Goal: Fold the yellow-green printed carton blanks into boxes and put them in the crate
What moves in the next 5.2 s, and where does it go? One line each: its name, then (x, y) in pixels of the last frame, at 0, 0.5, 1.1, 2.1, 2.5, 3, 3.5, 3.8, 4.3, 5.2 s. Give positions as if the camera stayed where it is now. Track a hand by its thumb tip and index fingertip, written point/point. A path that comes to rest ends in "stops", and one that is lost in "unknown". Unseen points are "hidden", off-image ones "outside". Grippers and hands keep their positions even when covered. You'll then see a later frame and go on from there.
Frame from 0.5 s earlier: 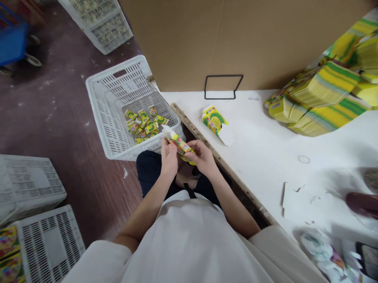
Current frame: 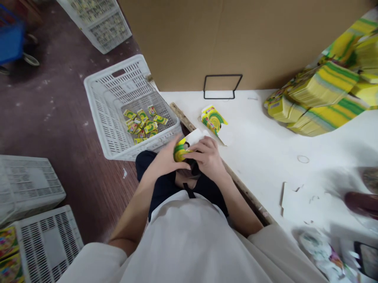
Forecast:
yellow-green carton: (185, 147) (190, 155) (190, 151) (149, 123) hidden hidden hidden hidden hidden hidden
yellow-green carton: (214, 122) (214, 122) (214, 122) (214, 122) (215, 120) (171, 147) (186, 149) (185, 150) (191, 157) (186, 152)
left hand: (189, 160)/(182, 138) (194, 162)/(191, 143) (190, 159)/(185, 144) (173, 141)/(144, 127) (192, 153)/(176, 135) (157, 138)/(177, 135) (180, 142)/(181, 143) (186, 159)/(179, 131) (193, 164)/(192, 146) (186, 161)/(186, 146)
right hand: (193, 152)/(184, 153) (191, 151)/(179, 145) (194, 150)/(189, 137) (203, 136)/(210, 124) (216, 134)/(221, 129) (179, 162)/(186, 156) (192, 149)/(191, 150) (194, 153)/(184, 154) (192, 148)/(184, 138) (188, 159)/(186, 150)

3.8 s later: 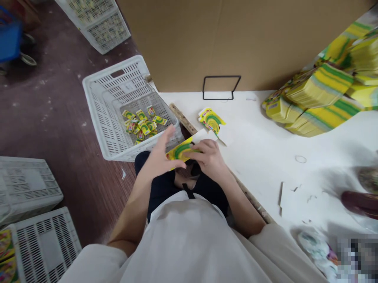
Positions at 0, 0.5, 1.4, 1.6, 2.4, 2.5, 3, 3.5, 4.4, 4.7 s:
yellow-green carton: (185, 150) (191, 157) (186, 152) (189, 152) hidden hidden hidden hidden hidden hidden
yellow-green carton: (213, 123) (213, 123) (213, 123) (213, 123) (215, 122) (214, 122) (214, 122) (171, 145) (180, 150) (186, 146)
left hand: (186, 159)/(179, 131) (193, 164)/(192, 146) (185, 161)/(186, 146) (188, 162)/(187, 146) (191, 156)/(184, 140) (191, 156)/(186, 141) (194, 157)/(192, 146) (161, 138)/(178, 136) (183, 142)/(176, 141) (177, 142)/(178, 140)
right hand: (193, 154)/(183, 155) (191, 148)/(184, 138) (188, 160)/(186, 151) (190, 153)/(189, 136) (215, 136)/(219, 130) (215, 137)/(219, 131) (215, 135)/(219, 132) (182, 159)/(184, 158) (182, 155)/(186, 155) (197, 144)/(193, 146)

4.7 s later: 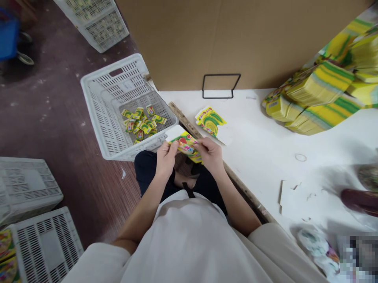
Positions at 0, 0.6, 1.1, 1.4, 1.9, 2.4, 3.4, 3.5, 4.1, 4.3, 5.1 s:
yellow-green carton: (184, 145) (190, 147) (189, 155) (189, 150) (187, 153) (144, 120) hidden hidden hidden hidden hidden
yellow-green carton: (211, 122) (211, 122) (211, 122) (211, 122) (211, 122) (211, 121) (176, 142) (175, 143) (169, 147) (179, 142) (195, 137)
left hand: (176, 141)/(177, 139) (193, 160)/(183, 141) (193, 162)/(190, 148) (188, 160)/(183, 142) (188, 163)/(187, 148) (173, 137)/(153, 119) (175, 139)/(186, 134) (174, 139)/(184, 133) (165, 140)/(179, 138) (177, 141)/(181, 139) (176, 141)/(165, 126)
right hand: (195, 143)/(192, 144) (196, 145)/(201, 125) (187, 154)/(182, 138) (193, 149)/(185, 135) (190, 159)/(184, 154) (211, 134)/(218, 129) (184, 154)/(188, 152) (182, 155)/(188, 151) (174, 167)/(181, 152) (181, 157)/(187, 147) (201, 142)/(195, 139)

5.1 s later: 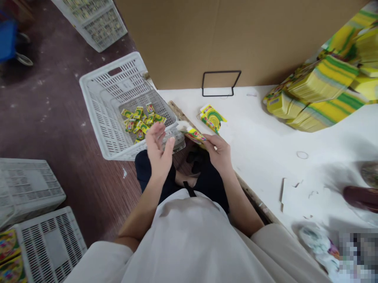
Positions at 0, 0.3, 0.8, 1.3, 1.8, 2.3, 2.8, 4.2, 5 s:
yellow-green carton: (196, 136) (187, 148) (194, 147) (195, 152) (191, 150) (191, 154) (190, 152) stops
left hand: (176, 140)/(166, 125) (195, 162)/(188, 136) (199, 158)/(190, 136) (201, 160)/(197, 142) (197, 158)/(188, 139) (198, 160)/(190, 142) (197, 161)/(190, 142) (192, 158)/(188, 141) (192, 159)/(189, 143)
right hand: (202, 141)/(196, 138) (189, 154)/(180, 154) (203, 141)/(215, 123) (196, 142)/(193, 138) (190, 150)/(184, 136) (194, 153)/(181, 141) (195, 155)/(180, 143) (196, 149)/(189, 145) (197, 155)/(191, 152)

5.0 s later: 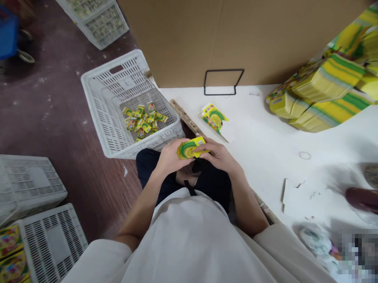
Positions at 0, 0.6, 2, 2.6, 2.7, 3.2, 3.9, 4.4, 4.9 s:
yellow-green carton: (215, 119) (215, 119) (170, 142) (185, 147) (189, 144) (191, 151) (189, 149) hidden hidden
yellow-green carton: hidden hidden (214, 119) (214, 119) (214, 119) (214, 119) (214, 119) (214, 119) (171, 144)
left hand: (193, 158)/(190, 141) (198, 155)/(191, 140) (163, 137)/(179, 130) (193, 162)/(187, 136) (195, 158)/(187, 138) (195, 160)/(192, 141) (189, 160)/(189, 144) (182, 144)/(165, 130) (172, 139)/(179, 136)
right hand: (199, 155)/(192, 151) (198, 144)/(198, 128) (176, 157)/(184, 151) (193, 149)/(184, 146) (192, 148)/(197, 127) (191, 149)/(186, 133) (188, 158)/(187, 150) (215, 132)/(220, 127) (177, 161)/(187, 152)

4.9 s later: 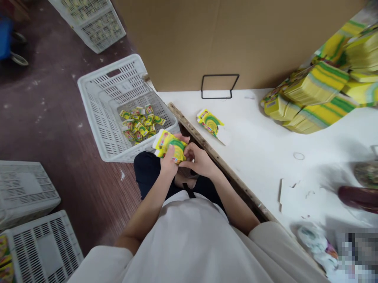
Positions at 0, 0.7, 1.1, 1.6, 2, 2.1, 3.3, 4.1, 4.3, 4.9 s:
yellow-green carton: (172, 146) (175, 148) (179, 135) (187, 148) (185, 150) (186, 151) (179, 141) hidden hidden hidden
left hand: (172, 142)/(179, 138) (172, 142)/(168, 144) (160, 138)/(156, 127) (191, 157)/(186, 140) (191, 159)/(186, 142) (191, 158)/(185, 140) (182, 148)/(175, 132) (179, 143)/(173, 134) (182, 146)/(179, 138) (191, 152)/(189, 145)
right hand: (178, 163)/(187, 154) (178, 154)/(182, 155) (191, 141)/(187, 141) (191, 142)/(191, 131) (186, 151)/(181, 135) (188, 149)/(181, 136) (187, 150)/(190, 131) (212, 134)/(217, 128) (212, 135)/(217, 128) (216, 130)/(222, 125)

